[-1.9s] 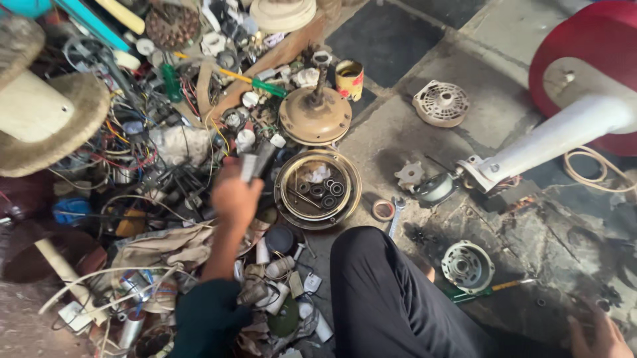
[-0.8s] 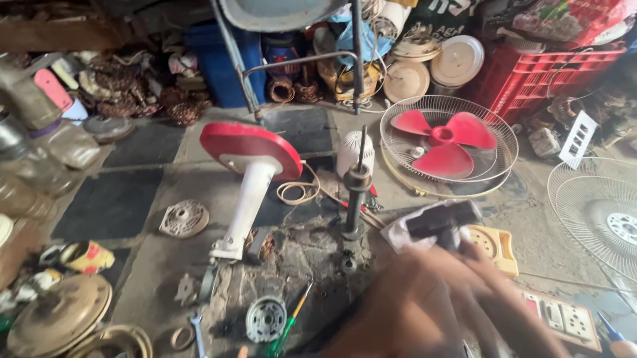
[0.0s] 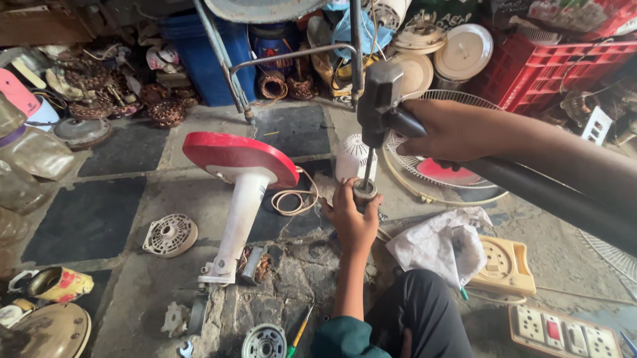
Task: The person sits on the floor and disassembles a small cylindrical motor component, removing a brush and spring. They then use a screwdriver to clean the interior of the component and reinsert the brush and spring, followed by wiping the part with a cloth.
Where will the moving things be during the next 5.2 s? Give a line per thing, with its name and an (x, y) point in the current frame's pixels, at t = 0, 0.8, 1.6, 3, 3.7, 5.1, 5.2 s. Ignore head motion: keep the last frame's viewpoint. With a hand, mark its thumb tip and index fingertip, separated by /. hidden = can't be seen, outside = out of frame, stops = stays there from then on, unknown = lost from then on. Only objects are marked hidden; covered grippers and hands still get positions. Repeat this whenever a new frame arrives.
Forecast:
black-handled hammer: (398, 114) (438, 78) hidden hidden hidden hidden hidden
cylindrical motor rotor with shaft: (364, 191) (363, 193) (365, 232) (258, 345) (304, 317) (325, 313) (324, 313)
left hand: (382, 194)/(356, 176) (383, 193)/(355, 174) (357, 243)/(360, 214) (257, 349)/(254, 341) (303, 319)/(302, 315) (331, 321)/(318, 304) (332, 321)/(319, 304)
right hand: (396, 147)/(405, 130) (444, 119)/(451, 97) (567, 332)/(576, 303) (391, 273)/(392, 263) (347, 275)/(347, 260) (342, 315)/(339, 308) (341, 317)/(338, 308)

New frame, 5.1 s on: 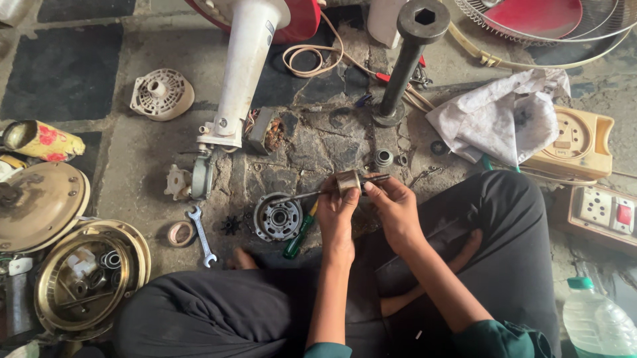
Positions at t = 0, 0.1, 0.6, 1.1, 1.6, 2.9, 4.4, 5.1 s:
cylindrical motor rotor with shaft: (347, 182) (347, 182) (339, 185) (338, 191) (340, 193) (346, 183) (354, 188) (341, 184)
white cloth: (501, 116) (501, 116) (502, 113) (522, 97) (586, 89) stops
left hand: (355, 189)/(340, 173) (356, 190)/(340, 174) (342, 192)/(336, 179) (341, 198)/(333, 186) (344, 197)/(335, 186) (352, 185)/(345, 177) (365, 192)/(351, 174) (342, 182)/(337, 173)
right hand: (367, 186)/(363, 179) (366, 187)/(362, 179) (456, 130)/(457, 128) (479, 123)/(471, 105) (461, 143)/(453, 133) (393, 182)/(389, 172) (382, 193)/(383, 187) (431, 154)/(429, 147)

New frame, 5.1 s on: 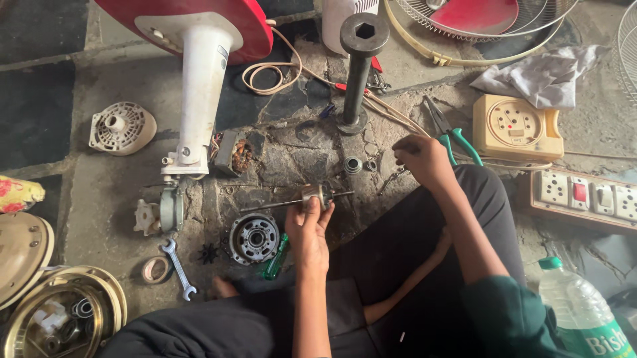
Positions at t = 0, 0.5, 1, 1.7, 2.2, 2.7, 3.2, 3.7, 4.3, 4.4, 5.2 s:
cylindrical motor rotor with shaft: (314, 196) (313, 195) (305, 200) (378, 251) (302, 220) (307, 219) (317, 217) (314, 219) (317, 218) (320, 217) (230, 248)
round grey metal motor end cover: (254, 239) (254, 239) (254, 239) (254, 239) (254, 239) (254, 239) (254, 239) (254, 239) (254, 239) (254, 239) (270, 222)
left hand: (313, 195)/(308, 185) (316, 197)/(309, 186) (310, 201)/(300, 193) (384, 269)/(368, 231) (309, 223)/(293, 211) (313, 224)/(297, 211) (324, 225)/(305, 209) (322, 227)/(303, 209) (326, 225)/(309, 207) (327, 224)/(311, 207) (250, 249)/(214, 241)
right hand: (398, 155)/(396, 148) (382, 165)/(379, 157) (459, 138)/(452, 128) (340, 200)/(326, 182) (357, 202)/(352, 192) (358, 201)/(360, 197) (344, 216)/(346, 190) (343, 220)/(344, 186) (346, 207)/(345, 177) (350, 199)/(343, 180) (281, 203)/(282, 190)

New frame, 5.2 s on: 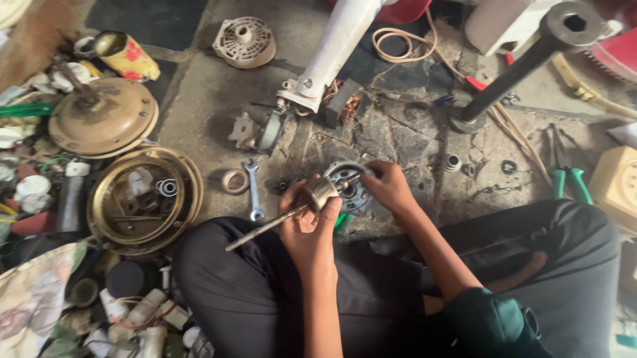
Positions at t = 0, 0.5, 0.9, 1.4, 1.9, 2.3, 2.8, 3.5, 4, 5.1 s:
cylindrical motor rotor with shaft: (320, 193) (358, 196) (359, 191) (351, 200) (357, 200) (364, 194) (362, 188) (351, 195) (354, 188) (359, 196)
round grey metal motor end cover: (349, 186) (384, 188) (383, 186) (377, 194) (383, 194) (386, 190) (384, 182) (382, 188) (424, 143) (400, 148)
left hand: (339, 202)/(306, 181) (379, 207)/(350, 182) (377, 206)/(346, 179) (358, 217)/(356, 177) (370, 216)/(357, 178) (380, 209)/(359, 177) (376, 203)/(357, 173) (367, 203)/(360, 171) (356, 194)/(353, 185) (353, 188)/(356, 180)
right hand: (358, 174)/(360, 163) (403, 172)/(397, 146) (413, 190)/(405, 146) (362, 228)/(404, 143) (368, 227)/(397, 146) (383, 217)/(396, 154) (386, 200)/(405, 157) (380, 211)/(418, 151) (427, 153)/(453, 131) (446, 196)/(452, 182)

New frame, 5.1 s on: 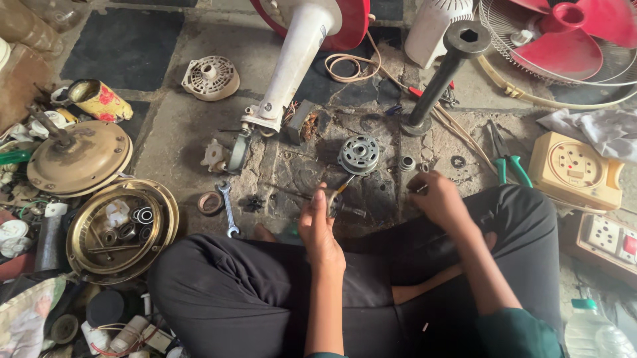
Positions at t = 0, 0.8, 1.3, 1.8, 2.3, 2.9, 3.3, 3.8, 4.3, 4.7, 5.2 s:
cylindrical motor rotor with shaft: (326, 203) (340, 205) (340, 209) (349, 209) (341, 205) (339, 201) (365, 209) (366, 196) (362, 191) (364, 192) (361, 207)
small black ring washer: hidden hidden hidden hidden (363, 221) (376, 223) (413, 212) (416, 204) (418, 212) (418, 211) (410, 211)
left hand: (319, 195)/(323, 188) (347, 199)/(338, 187) (347, 201)/(337, 189) (353, 203)/(346, 194) (337, 197)/(336, 194) (349, 191)/(342, 193) (376, 206)/(359, 200) (360, 189)/(365, 184) (354, 186)/(358, 179) (358, 187)/(360, 179) (371, 206)/(355, 197)
right hand: (409, 195)/(413, 181) (361, 219)/(368, 199) (360, 226)/(378, 207) (371, 221)/(371, 216) (376, 219)/(368, 215) (381, 228)/(382, 221) (416, 213)/(415, 208) (424, 210)/(417, 195) (421, 214)/(424, 195) (425, 214)/(422, 207) (418, 215)/(415, 205)

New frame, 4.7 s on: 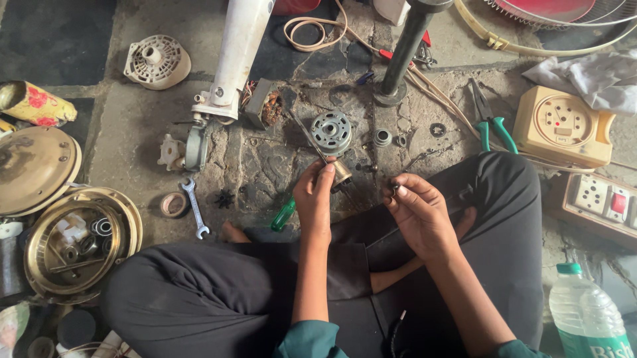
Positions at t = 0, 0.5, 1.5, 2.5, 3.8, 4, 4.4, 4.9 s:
cylindrical motor rotor with shaft: (337, 172) (338, 187) (333, 180) stops
small black ring washer: (395, 188) (388, 188) (396, 265) (386, 268) (364, 262) (366, 258) (371, 251) (393, 244)
left hand: (330, 168)/(333, 158) (349, 185)/(331, 176) (384, 272)/(383, 261) (386, 275)/(378, 261) (366, 267)/(363, 265) (362, 266)/(361, 258) (351, 254)/(353, 255) (339, 197)/(333, 196)
right hand: (403, 190)/(399, 183) (396, 192)/(393, 181) (404, 263)/(402, 252) (399, 268)/(398, 257) (375, 265)/(365, 257) (375, 259)/(368, 251) (382, 251)/(377, 245) (397, 243)/(399, 238)

